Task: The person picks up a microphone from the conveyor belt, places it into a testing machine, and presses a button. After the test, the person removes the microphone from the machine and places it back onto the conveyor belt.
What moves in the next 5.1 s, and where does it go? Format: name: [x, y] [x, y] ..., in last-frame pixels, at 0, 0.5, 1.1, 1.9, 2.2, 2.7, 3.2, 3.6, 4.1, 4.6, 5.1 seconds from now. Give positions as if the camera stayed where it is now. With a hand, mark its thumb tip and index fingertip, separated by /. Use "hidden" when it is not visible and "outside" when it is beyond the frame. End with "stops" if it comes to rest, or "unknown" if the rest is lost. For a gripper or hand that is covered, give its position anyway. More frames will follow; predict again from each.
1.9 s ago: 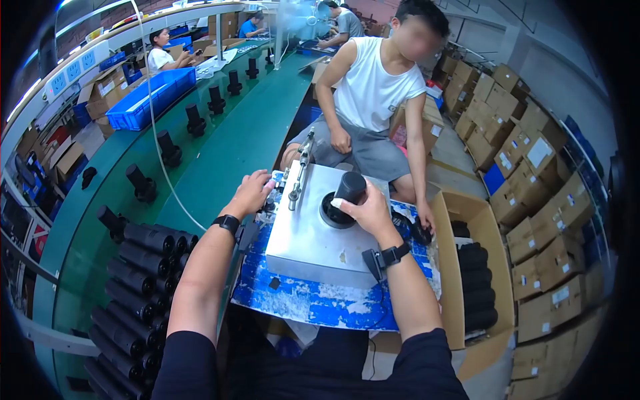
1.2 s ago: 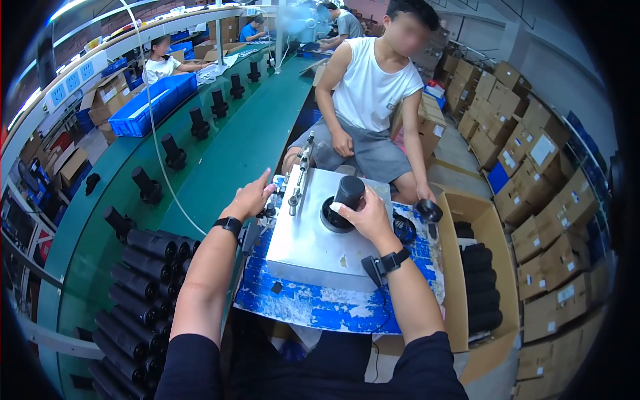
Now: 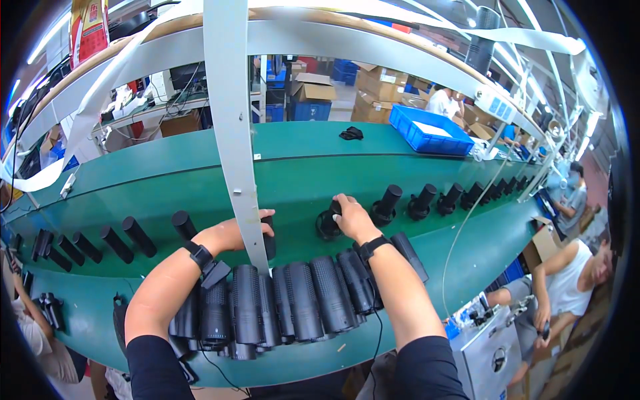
black cylindrical microphone: [331, 218] [361, 207] stops
black cylindrical microphone: [267, 237] [173, 198] [449, 379] [392, 397] [397, 389] [399, 393] [397, 392] [396, 392] [395, 391] [475, 388] [509, 356]
left hand: [257, 240]/[275, 230] [147, 215]/[159, 187] [408, 381]/[415, 370] [366, 397]/[368, 391] [372, 391]/[373, 384] [372, 393]/[373, 387] [372, 393]/[372, 386] [370, 392]/[371, 386] [371, 391]/[371, 385] [392, 391]/[397, 383] [391, 381]/[398, 377]
right hand: [334, 217]/[337, 198] [400, 303]/[408, 286] [454, 380]/[445, 369] [390, 399]/[394, 393] [391, 393]/[397, 383] [395, 395]/[398, 389] [394, 394]/[395, 387] [393, 394]/[395, 388] [391, 394]/[395, 386] [477, 394]/[486, 383] [515, 354]/[524, 353]

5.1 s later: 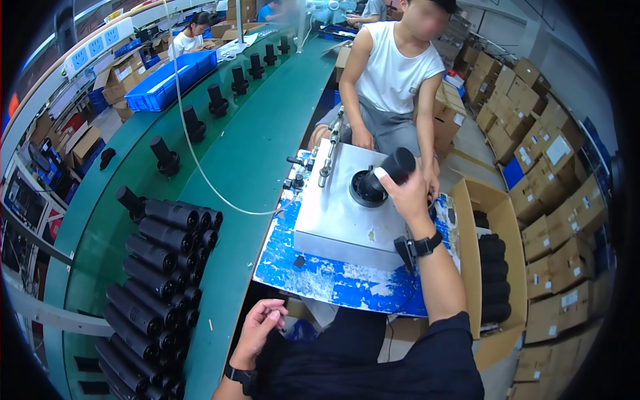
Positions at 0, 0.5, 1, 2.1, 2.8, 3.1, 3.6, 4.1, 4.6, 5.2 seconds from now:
black cylindrical microphone: [385, 175] [375, 171] [373, 175] [372, 178] [204, 182] [118, 189] [131, 235] [129, 213] stops
black cylindrical microphone: [103, 290] [103, 290] [103, 290] [103, 290] [103, 290] [103, 290] [108, 291] [45, 345] [253, 351] [320, 303]
left hand: [278, 312]/[283, 301] [282, 286]/[286, 276] [307, 195]/[310, 189] [294, 160]/[289, 154] [206, 386]/[207, 374] [92, 364]/[89, 356] [104, 301]/[96, 281] unknown
right hand: [381, 172]/[396, 160] [365, 171]/[390, 164] [365, 178]/[384, 163] [367, 179]/[386, 165] [481, 63]/[498, 53] [87, 208]/[86, 167] [120, 238]/[112, 221] [127, 276]/[118, 256] [241, 367]/[230, 342] [315, 312]/[314, 304]

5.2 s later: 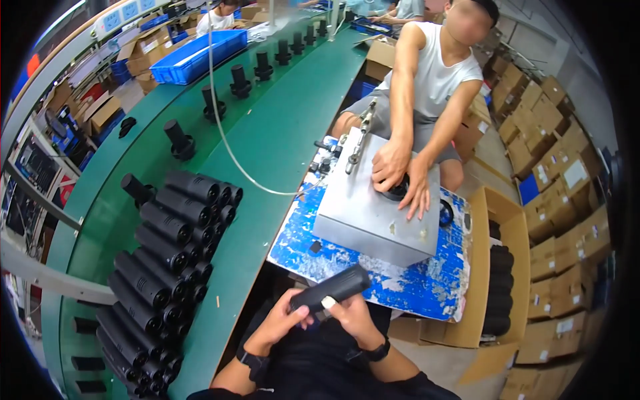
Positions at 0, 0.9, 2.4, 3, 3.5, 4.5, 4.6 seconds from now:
black cylindrical microphone: [330, 291] [418, 245] [421, 166] [404, 169] [397, 170] [431, 131] [510, 76]
left hand: [308, 308]/[309, 294] [329, 305]/[330, 287] [304, 186]/[309, 176] [312, 175]/[316, 167] [318, 154]/[317, 144] [278, 272]/[279, 254] [239, 341]/[239, 330]
right hand: [326, 299]/[326, 291] [407, 247]/[419, 220] [425, 157]/[440, 147] [395, 164]/[419, 155] [391, 178]/[404, 155] [427, 147]/[434, 133] [509, 66]/[488, 45]

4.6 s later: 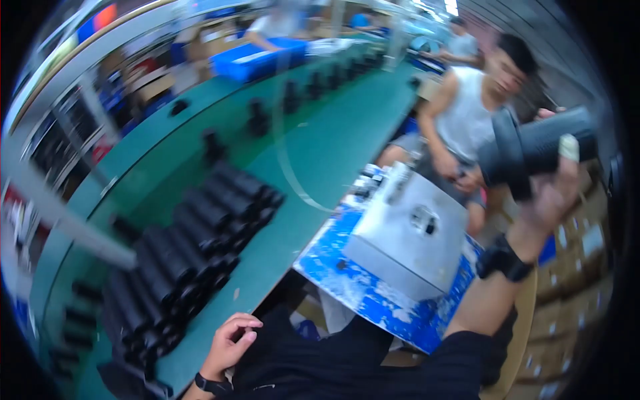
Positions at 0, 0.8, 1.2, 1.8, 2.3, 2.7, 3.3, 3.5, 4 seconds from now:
black cylindrical microphone: [535, 147] [192, 188] [192, 170] stops
black cylindrical microphone: [127, 230] [127, 230] [131, 225] [164, 131] [337, 274] [364, 315] [447, 217] [440, 217] [429, 210]
left hand: [250, 335]/[253, 325] [143, 372]/[145, 368] [115, 372]/[114, 367] [88, 282]/[82, 269] [282, 321]/[292, 304] [339, 328]/[344, 310] [316, 306]/[323, 300] [312, 301]/[319, 296] [352, 199]/[353, 198]
right hand: [533, 142]/[522, 119] [173, 190]/[174, 166] [139, 225]/[124, 215] [188, 115]/[203, 64] [361, 256]/[346, 248] [367, 318]/[368, 304] [448, 215]/[451, 214] [436, 210]/[445, 209] [420, 208]/[442, 205]

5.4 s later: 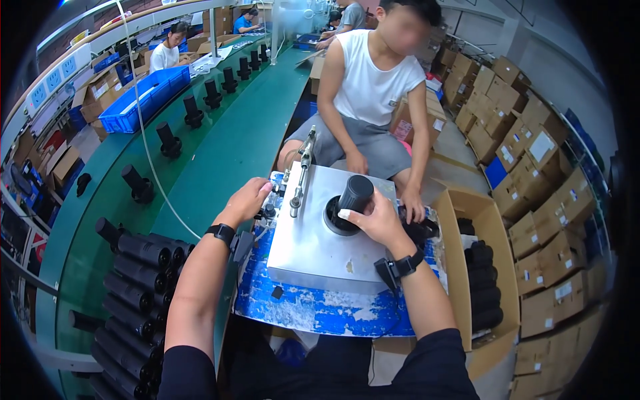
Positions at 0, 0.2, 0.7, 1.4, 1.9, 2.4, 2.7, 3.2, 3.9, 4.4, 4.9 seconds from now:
black cylindrical microphone: [352, 202] [350, 202] [348, 202] [99, 239] [107, 235] stops
black cylindrical microphone: [84, 322] [84, 322] [84, 322] [84, 322] [84, 322] hidden [234, 367] [335, 329] [329, 325] [323, 326] [386, 231]
left hand: [269, 185]/[268, 183] [269, 185]/[267, 183] [235, 222]/[231, 204] outside outside outside [218, 386]/[219, 366] [314, 353]/[314, 334] [305, 356]/[303, 331] [301, 354]/[299, 330] [334, 304]/[339, 294]
right hand: [345, 214]/[354, 192] [343, 215]/[353, 192] [341, 209]/[351, 190] [78, 249]/[74, 225] [88, 309]/[72, 288] [22, 285]/[18, 203] [239, 375]/[229, 338] [336, 334]/[335, 320] [336, 326]/[327, 313] [329, 327]/[323, 314] [378, 228]/[370, 214]

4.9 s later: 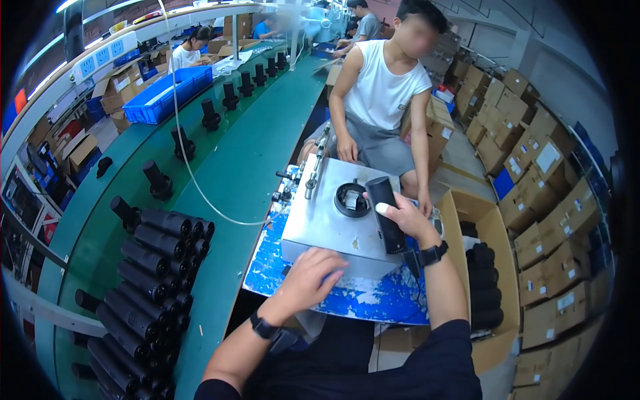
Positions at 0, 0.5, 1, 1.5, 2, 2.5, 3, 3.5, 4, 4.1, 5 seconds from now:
black cylindrical microphone: [386, 214] [368, 206] [362, 208] [374, 185] [354, 186] [356, 187] [357, 187] [347, 187] [88, 201] [99, 220] [70, 252]
black cylindrical microphone: [88, 301] [88, 301] [88, 301] [88, 301] [88, 301] [88, 301] [88, 301] [88, 301] [91, 279] [89, 275] [76, 266]
left hand: [337, 275]/[342, 266] [336, 249]/[341, 242] [321, 241]/[326, 234] [281, 199]/[284, 195] [276, 180]/[273, 171] [281, 177]/[277, 173] [286, 176]/[281, 173] [228, 178]/[224, 160] [104, 271]/[95, 258] [109, 269]/[102, 256] [145, 255]/[135, 208]
right hand: [379, 210]/[372, 199] [364, 221]/[368, 207] [365, 218]/[369, 200] [374, 182]/[381, 174] [343, 191]/[362, 175] [349, 196]/[360, 178] [353, 193]/[363, 181] [359, 175]/[368, 163] [100, 190]/[103, 160] [104, 217]/[103, 197] [179, 214]/[184, 185]

